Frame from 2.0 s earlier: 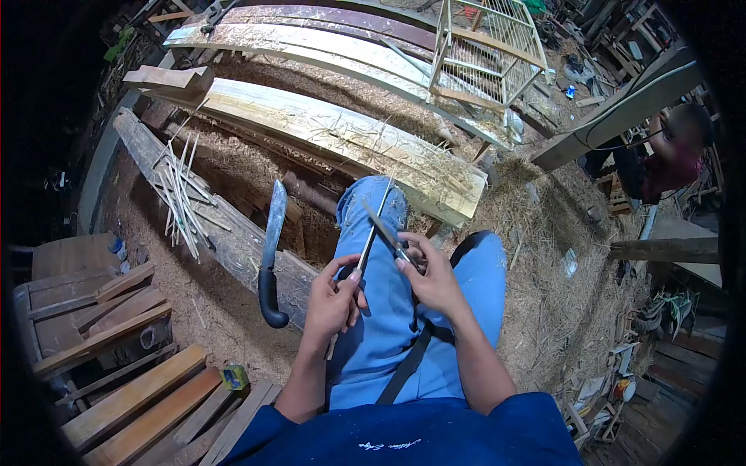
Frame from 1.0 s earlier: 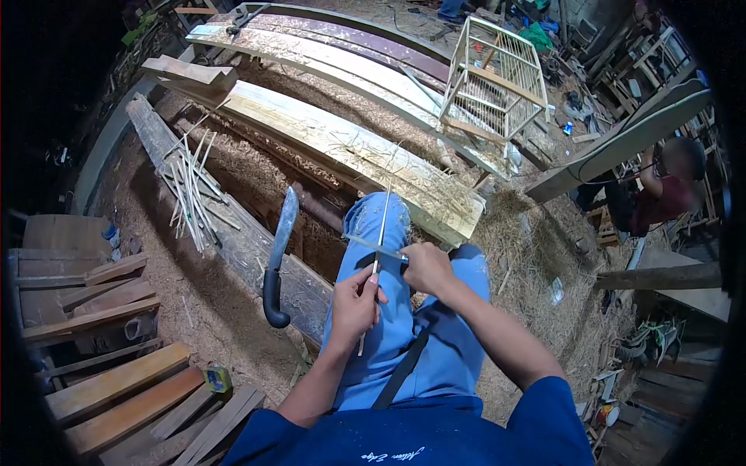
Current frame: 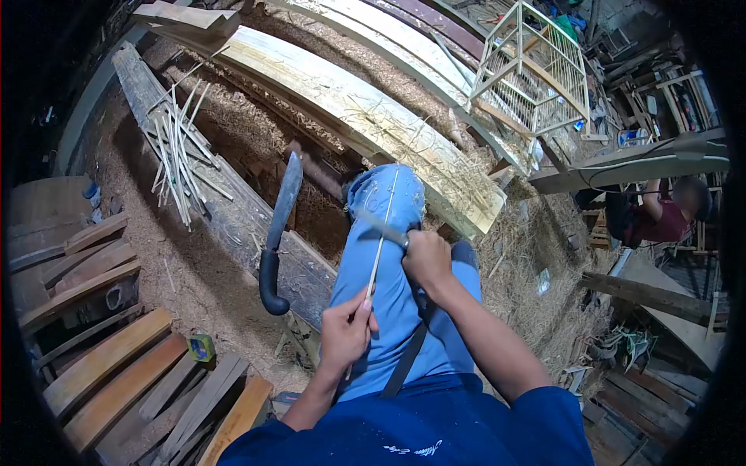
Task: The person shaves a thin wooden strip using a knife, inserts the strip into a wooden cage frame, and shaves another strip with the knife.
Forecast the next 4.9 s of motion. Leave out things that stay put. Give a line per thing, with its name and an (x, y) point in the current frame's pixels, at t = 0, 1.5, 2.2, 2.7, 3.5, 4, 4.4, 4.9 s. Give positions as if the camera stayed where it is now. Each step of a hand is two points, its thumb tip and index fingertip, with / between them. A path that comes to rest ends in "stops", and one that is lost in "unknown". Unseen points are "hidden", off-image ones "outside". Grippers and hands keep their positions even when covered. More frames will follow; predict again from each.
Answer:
thin wooden strip: (374, 270) (390, 266) (396, 249) (386, 280) (403, 237) (386, 300) (396, 244) (397, 242)
small knife: (399, 238) (394, 250) (393, 260) (401, 251) (399, 250) (413, 236) (398, 250) (402, 253)
left hand: (369, 302)/(374, 287) (384, 298)/(383, 277) (390, 280)/(393, 269) (382, 310)/(382, 287) (395, 265)/(401, 278) (382, 324)/(384, 302) (389, 280)/(393, 266) (390, 281)/(392, 264)
right hand: (411, 250)/(413, 246) (413, 261)/(413, 260) (410, 275)/(410, 268) (415, 263)/(415, 259) (413, 265)/(415, 261) (426, 252)/(424, 249) (412, 267)/(414, 261) (416, 265)/(417, 261)

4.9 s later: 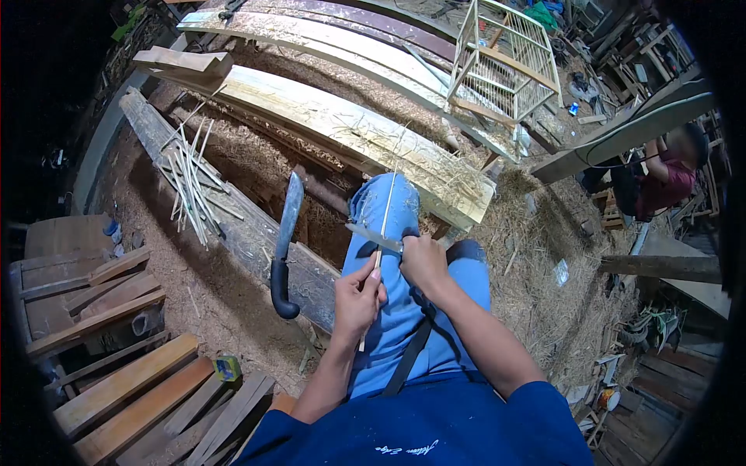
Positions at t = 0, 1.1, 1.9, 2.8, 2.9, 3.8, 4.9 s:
thin wooden strip: (382, 234) (375, 273) (362, 322) (384, 244) (382, 236) (370, 231) (350, 235)
small knife: (394, 247) (396, 238) (404, 237) (393, 248) (391, 247) (382, 242) (368, 245)
left hand: (379, 270)/(382, 256) (376, 296)/(374, 278) (359, 335)/(362, 316) (380, 265)/(383, 257) (377, 266)/(380, 256) (371, 262)/(370, 247) (352, 265)/(359, 261)
right hand: (409, 257)/(410, 253) (410, 250)/(411, 247) (417, 249)/(419, 248) (406, 262)/(408, 257) (404, 259)/(406, 254) (395, 259)/(399, 250) (381, 256)/(386, 248)

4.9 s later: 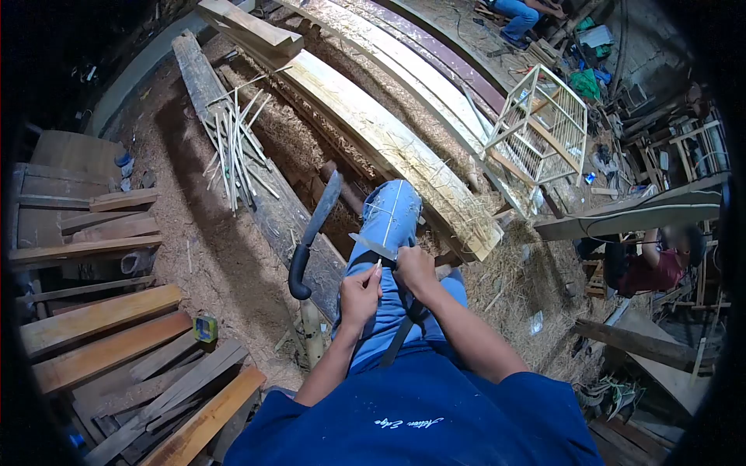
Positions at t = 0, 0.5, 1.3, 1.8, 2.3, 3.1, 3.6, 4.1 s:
thin wooden strip: (384, 245) (385, 252) (379, 296) (404, 250) (381, 299) (379, 299) (376, 296) (405, 246)
small knife: (390, 255) (391, 260) (408, 249) (404, 263) (409, 250) (412, 253) (417, 239) (405, 258)
left hand: (379, 269)/(383, 267) (378, 282)/(381, 279) (377, 306)/(380, 301) (398, 273)/(401, 277) (377, 316)/(378, 309) (372, 318)/(375, 313) (373, 301)/(376, 294) (399, 274)/(397, 268)
right hand: (399, 267)/(404, 262) (404, 266)/(404, 266) (418, 265)/(418, 260) (413, 277)/(415, 272) (417, 265)/(419, 263) (419, 265)/(421, 263) (424, 252)/(426, 249) (413, 274)/(418, 269)

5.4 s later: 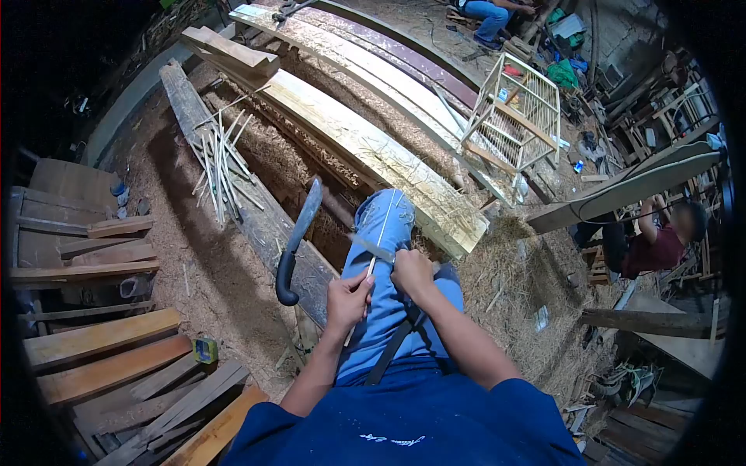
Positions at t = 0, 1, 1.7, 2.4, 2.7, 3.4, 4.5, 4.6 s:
thin wooden strip: (373, 261) (378, 245) (346, 327) (373, 268) (348, 324) (367, 273) (352, 320) (352, 321)
small knife: (388, 257) (385, 255) (396, 243) (393, 257) (393, 247) (387, 258) (424, 231) (421, 230)
left hand: (373, 279)/(373, 271) (373, 272)/(379, 270) (344, 337)/(344, 328) (369, 284)/(371, 277) (344, 337)/(348, 328) (365, 294)/(365, 283) (347, 334)/(348, 323) (346, 336)/(348, 327)
right hand: (400, 268)/(402, 266) (397, 270)/(399, 267) (404, 255)/(405, 254) (402, 267)/(404, 264) (402, 260)/(405, 258) (397, 270)/(399, 266) (399, 231)/(396, 246) (397, 236)/(396, 251)

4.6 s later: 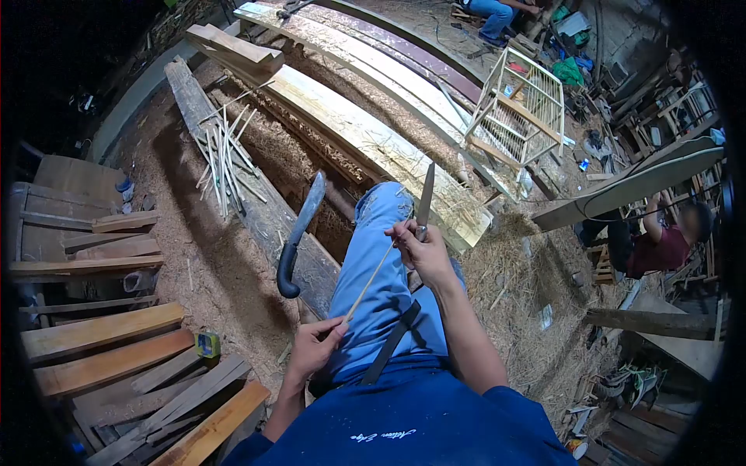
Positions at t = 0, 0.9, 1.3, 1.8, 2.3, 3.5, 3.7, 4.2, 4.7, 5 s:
thin wooden strip: (351, 312) (376, 263) (382, 238) (379, 232) (363, 256) (362, 251) (357, 263) (368, 236) (360, 239) (373, 227)
small knife: (422, 220) (397, 251) (387, 249) (385, 251) (381, 251) (385, 237) (389, 238) (380, 251) (378, 240) (380, 249)
left hand: (345, 328)/(347, 318) (376, 275)/(379, 271) (375, 260)/(384, 266) (370, 255)/(378, 267) (355, 273)/(366, 283) (360, 270)/(369, 276) (355, 282)/(366, 290) (366, 257)/(375, 266) (359, 261)/(367, 267) (367, 260)/(375, 267)
right hand: (398, 225)/(397, 241) (402, 264)/(406, 258) (401, 262)/(401, 258) (394, 263)/(398, 259) (389, 261)/(390, 257) (387, 255)/(392, 251) (394, 246)/(398, 244) (392, 262)/(396, 257) (388, 252)/(394, 250) (390, 261)/(395, 256)

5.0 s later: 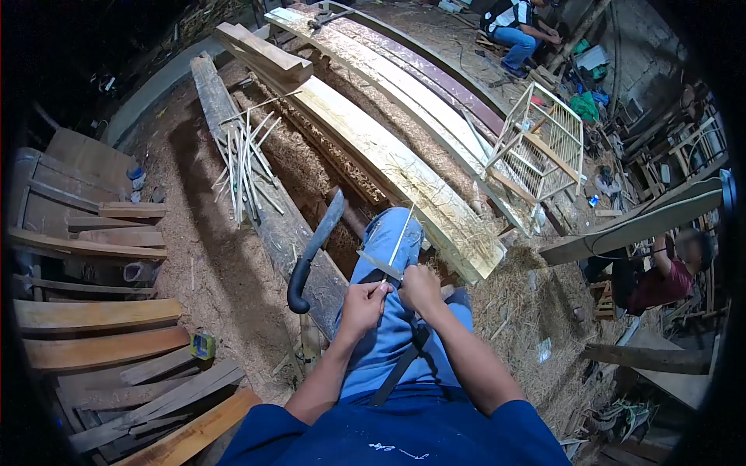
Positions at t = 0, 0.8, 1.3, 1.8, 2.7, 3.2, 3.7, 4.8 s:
thin wooden strip: (394, 253) (378, 281) (379, 278) (383, 272) (390, 263) (386, 264) (379, 268) (405, 260)
small knife: (396, 274) (416, 263) (420, 264) (421, 265) (406, 255) (396, 268) (390, 271) (406, 278)
left hand: (384, 285)/(392, 292) (374, 300)/(382, 306) (373, 298)/(382, 306) unknown
right hand: (405, 288)/(410, 282) (418, 275)/(419, 272) (419, 264)/(421, 273) (420, 264)/(415, 270) (417, 270)/(417, 264) (406, 278)/(409, 275) (402, 275)/(404, 275) (414, 293)/(417, 285)

